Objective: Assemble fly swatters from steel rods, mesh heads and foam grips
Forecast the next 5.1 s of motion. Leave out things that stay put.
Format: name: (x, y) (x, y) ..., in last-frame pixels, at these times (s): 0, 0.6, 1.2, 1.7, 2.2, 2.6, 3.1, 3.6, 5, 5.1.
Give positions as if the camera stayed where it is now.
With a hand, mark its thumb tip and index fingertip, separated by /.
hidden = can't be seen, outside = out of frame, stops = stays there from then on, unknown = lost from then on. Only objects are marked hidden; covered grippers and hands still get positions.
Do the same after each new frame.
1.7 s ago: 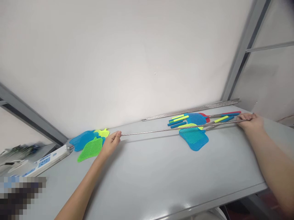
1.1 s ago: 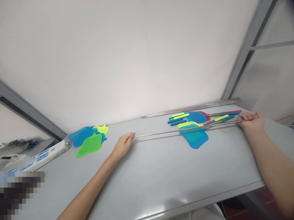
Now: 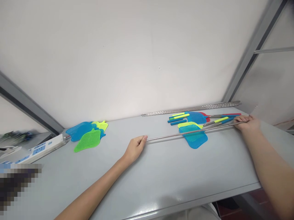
right hand: (247, 116)/(250, 121) (248, 116)/(251, 120) (246, 116)/(250, 120) (245, 115)/(248, 118) (243, 115)/(247, 118) (243, 116)/(247, 118) (241, 114)/(245, 116) (240, 114)/(244, 116) (229, 112)/(233, 114) (229, 113)/(233, 115)

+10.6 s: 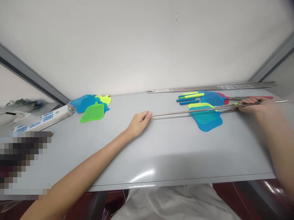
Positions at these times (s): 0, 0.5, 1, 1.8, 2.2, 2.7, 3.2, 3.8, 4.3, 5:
right hand: (252, 100)/(259, 102) (254, 100)/(261, 101) (253, 100)/(261, 101) (252, 100)/(259, 102) (251, 100)/(259, 102) (252, 100)/(260, 102) (255, 99)/(262, 101) (258, 97)/(265, 101) (259, 97)/(265, 101) (260, 96)/(268, 100)

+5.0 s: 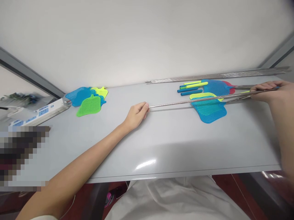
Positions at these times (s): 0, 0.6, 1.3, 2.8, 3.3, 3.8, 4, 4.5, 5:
right hand: (271, 83)/(279, 88) (273, 82)/(281, 88) (274, 82)/(282, 87) (279, 82)/(286, 87) (274, 76)/(286, 80) (274, 83)/(283, 86) (278, 83)/(285, 86) (276, 84)/(283, 87) (274, 84)/(284, 87)

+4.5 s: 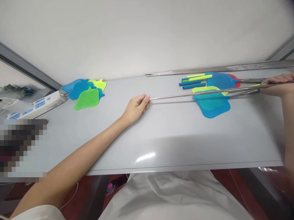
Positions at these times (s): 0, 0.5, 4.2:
left hand: (150, 97)/(150, 106) (150, 96)/(150, 106) (156, 107)/(147, 115)

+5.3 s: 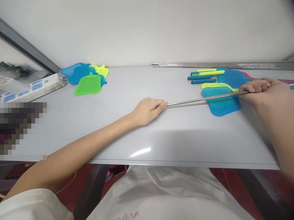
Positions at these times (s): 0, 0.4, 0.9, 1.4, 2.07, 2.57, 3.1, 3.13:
left hand: (168, 103)/(158, 113) (173, 113)/(158, 113) (169, 105)/(156, 111) stops
right hand: (261, 82)/(268, 87) (256, 83)/(265, 86) (253, 84)/(263, 86) (253, 84)/(264, 87) (258, 84)/(270, 85) (262, 83)/(274, 85) (259, 83)/(271, 85) (259, 83)/(271, 85)

